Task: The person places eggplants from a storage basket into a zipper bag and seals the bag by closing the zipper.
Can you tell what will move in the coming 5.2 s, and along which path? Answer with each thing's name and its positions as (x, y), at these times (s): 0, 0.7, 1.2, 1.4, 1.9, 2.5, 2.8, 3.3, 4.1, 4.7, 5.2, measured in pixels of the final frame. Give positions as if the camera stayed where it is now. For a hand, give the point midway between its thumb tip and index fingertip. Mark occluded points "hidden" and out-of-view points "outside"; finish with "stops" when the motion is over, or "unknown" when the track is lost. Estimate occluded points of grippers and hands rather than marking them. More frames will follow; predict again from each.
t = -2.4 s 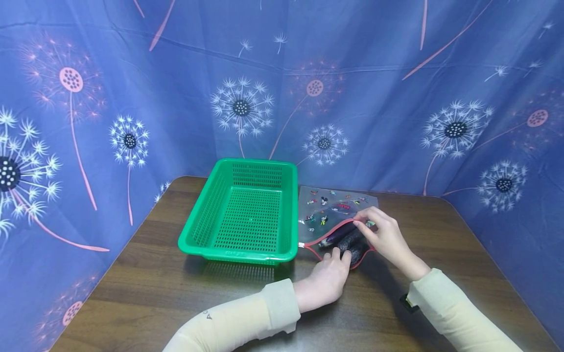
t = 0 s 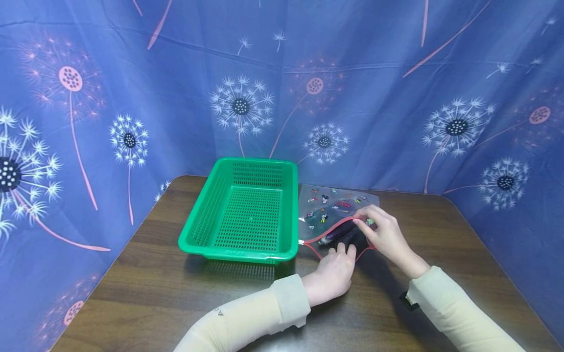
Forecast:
left hand: (357, 266) (356, 262) (359, 258) (361, 256) (363, 248) (366, 243) (367, 244) (363, 247) (345, 248) (321, 240) (314, 238)
right hand: (362, 222) (362, 222) (362, 221) (362, 220) (361, 220) (361, 220) (361, 220) (363, 220) (367, 220) (372, 218) (375, 216)

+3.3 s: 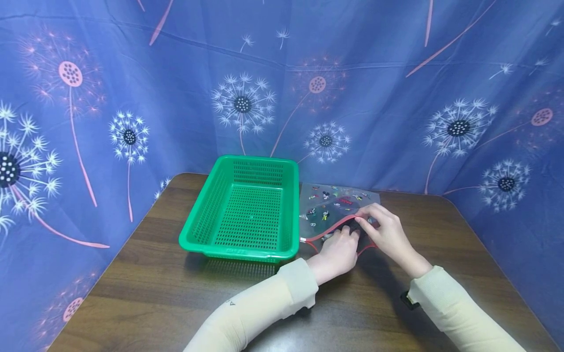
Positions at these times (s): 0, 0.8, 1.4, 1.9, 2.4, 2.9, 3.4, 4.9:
dark purple eggplant with green stem: hidden (360, 234) (360, 234) (363, 233) (364, 234) (360, 240) (354, 246) hidden
left hand: (363, 246) (346, 247) (322, 239) (315, 238) (315, 237) (310, 231) stops
right hand: (364, 220) (369, 220) (373, 218) (376, 216) (377, 222) (375, 239) (369, 251) (357, 272)

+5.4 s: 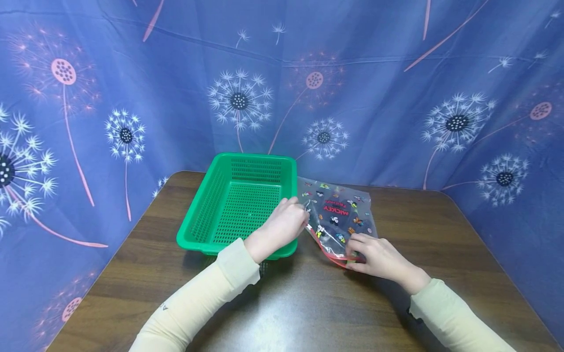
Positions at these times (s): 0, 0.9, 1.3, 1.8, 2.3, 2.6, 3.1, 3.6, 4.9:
left hand: (308, 225) (317, 218) stops
right hand: (355, 264) (324, 225) (321, 222) (323, 223) (324, 222) (324, 222) (326, 224) (331, 229) (335, 233)

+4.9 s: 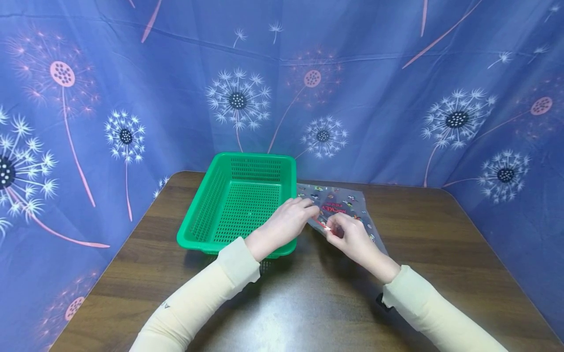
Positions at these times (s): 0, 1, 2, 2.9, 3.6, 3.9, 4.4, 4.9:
left hand: (316, 218) (314, 216) (309, 211) stops
right hand: (335, 231) (351, 241) (371, 238) (380, 236) (386, 236) (388, 236) (392, 237) (398, 239)

